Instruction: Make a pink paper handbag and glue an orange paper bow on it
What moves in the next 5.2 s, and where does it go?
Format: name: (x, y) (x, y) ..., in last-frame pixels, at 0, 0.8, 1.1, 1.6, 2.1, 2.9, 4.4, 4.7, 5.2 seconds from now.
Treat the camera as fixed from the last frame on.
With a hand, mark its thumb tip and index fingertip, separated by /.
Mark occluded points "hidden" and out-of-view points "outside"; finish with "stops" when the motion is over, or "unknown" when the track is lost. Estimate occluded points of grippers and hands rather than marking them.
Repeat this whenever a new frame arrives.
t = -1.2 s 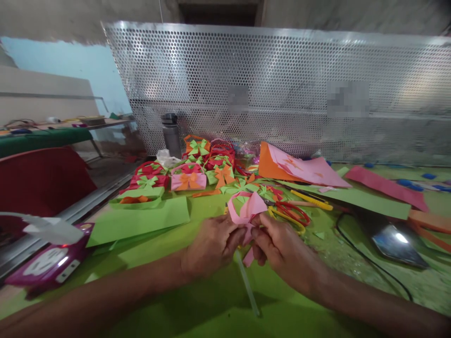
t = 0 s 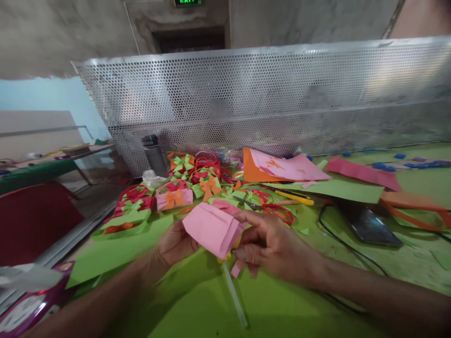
pink paper handbag: (213, 228) (211, 245) (210, 244) (216, 244) (217, 240) (214, 220) (217, 224) (219, 227) (223, 226)
left hand: (197, 212)/(214, 214) (191, 218)/(208, 218) (191, 217)/(206, 217) (206, 221)/(224, 217) (204, 220)/(219, 216) (195, 211)/(199, 207) (191, 218)/(196, 218) (193, 220)/(198, 222) (199, 222)/(202, 227)
right hand: (232, 254)/(222, 233) (234, 264)/(228, 248) (236, 280)/(226, 265) (237, 268)/(232, 283) (231, 262)/(237, 274) (243, 233)/(235, 230) (250, 232)/(245, 230) (253, 225)/(240, 225) (242, 241)/(238, 208)

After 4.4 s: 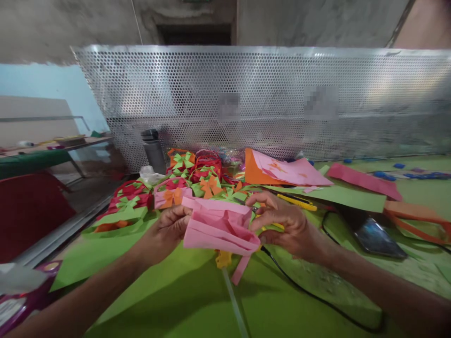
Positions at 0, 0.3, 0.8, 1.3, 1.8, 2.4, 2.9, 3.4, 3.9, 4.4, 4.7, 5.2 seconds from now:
pink paper handbag: (221, 228) (223, 231) (226, 229) (229, 230) (231, 231) (228, 230) (231, 238) (233, 241) (232, 244) (234, 243) (236, 247) (237, 249)
left hand: (192, 220)/(197, 220) (195, 222)/(199, 225) (201, 225)/(203, 229) (208, 222)/(205, 230) (205, 227)/(202, 226) (202, 227)/(209, 226) (206, 231)/(214, 228) (208, 235)/(215, 232) (213, 230)/(215, 233) (208, 223)/(208, 227) (221, 252)/(225, 241) (226, 255)/(226, 247)
right hand: (256, 238)/(251, 236) (259, 230)/(246, 230) (247, 248)/(242, 211) (245, 245)/(246, 211) (246, 239)/(247, 210) (242, 242)/(245, 211) (251, 224)/(245, 226) (248, 240)/(241, 233) (252, 236)/(249, 243) (253, 237)/(249, 237) (250, 240)/(247, 240) (250, 241)/(244, 242)

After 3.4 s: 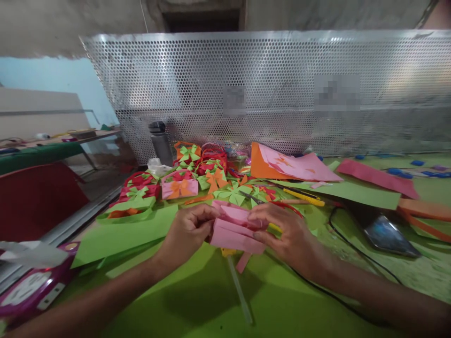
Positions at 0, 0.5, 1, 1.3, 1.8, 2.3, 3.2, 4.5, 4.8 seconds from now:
pink paper handbag: (238, 231) (237, 234) (239, 233) (241, 237) (242, 239) (242, 240) (245, 243) (242, 246) (241, 245)
left hand: (214, 225)/(220, 222) (218, 219)/(220, 223) (213, 213)/(213, 217) (226, 241)/(230, 231) (231, 244)/(231, 236) (232, 242)/(228, 239) (236, 244)/(232, 243) (239, 251)/(241, 245) (239, 249)/(241, 243)
right hand: (253, 231)/(247, 223) (257, 227)/(254, 233) (258, 228)/(254, 228) (255, 230)/(252, 230) (255, 231)/(249, 232) (256, 232)/(249, 234) (253, 233)/(244, 227) (243, 254)/(242, 239) (244, 253)/(241, 233)

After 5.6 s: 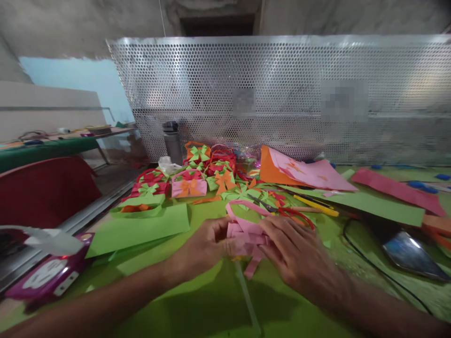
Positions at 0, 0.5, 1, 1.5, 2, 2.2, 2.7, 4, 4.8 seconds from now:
pink paper handbag: (247, 236) (244, 238) (245, 232) (240, 225) (244, 228) (243, 228) (244, 229) (244, 233) (245, 228)
left hand: (248, 240)/(254, 234) (248, 236)/(253, 230) (230, 214)/(240, 221) (225, 210)/(231, 212) (230, 217)/(231, 215) (230, 217)/(232, 216) (232, 219)/(234, 216) (230, 217)/(235, 219) (229, 218)/(234, 215)
right hand: (263, 244)/(258, 224) (265, 248)/(252, 233) (269, 239)/(264, 215) (277, 228)/(275, 228) (271, 230)/(267, 230) (271, 233)/(273, 235) (270, 233)/(267, 223) (275, 236)/(260, 227) (268, 228)/(264, 228)

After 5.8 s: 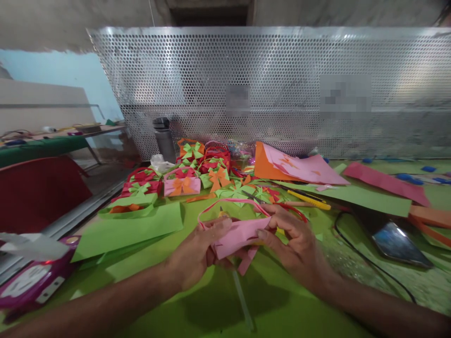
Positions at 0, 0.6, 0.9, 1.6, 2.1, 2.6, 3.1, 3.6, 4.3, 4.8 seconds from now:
right hand: (261, 231)/(268, 240) (265, 229)/(266, 238) (263, 229)/(271, 240) (262, 231)/(263, 241) (261, 233)/(263, 244) (260, 232)/(264, 246) (262, 232)/(260, 231) (263, 231)/(262, 230) (265, 229)/(258, 221) (255, 234)/(257, 233)

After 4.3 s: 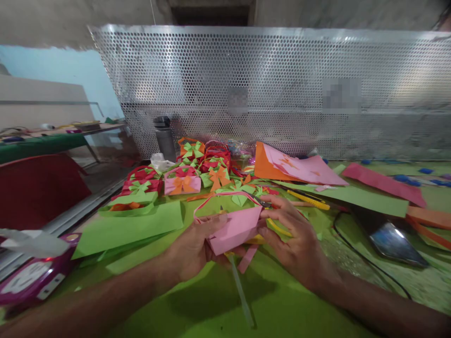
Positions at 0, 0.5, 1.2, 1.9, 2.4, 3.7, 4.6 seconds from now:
left hand: (230, 217)/(245, 220) (229, 219)/(246, 222) (230, 219)/(242, 221) (226, 215)/(241, 217) (232, 221)/(244, 222) (232, 220)/(244, 221) (233, 224)/(244, 229)
right hand: (265, 227)/(258, 220) (256, 232)/(258, 231) (255, 236)/(255, 233) (261, 239)/(252, 233) (255, 245)/(249, 230) (252, 248)/(245, 236) (244, 262)/(238, 244)

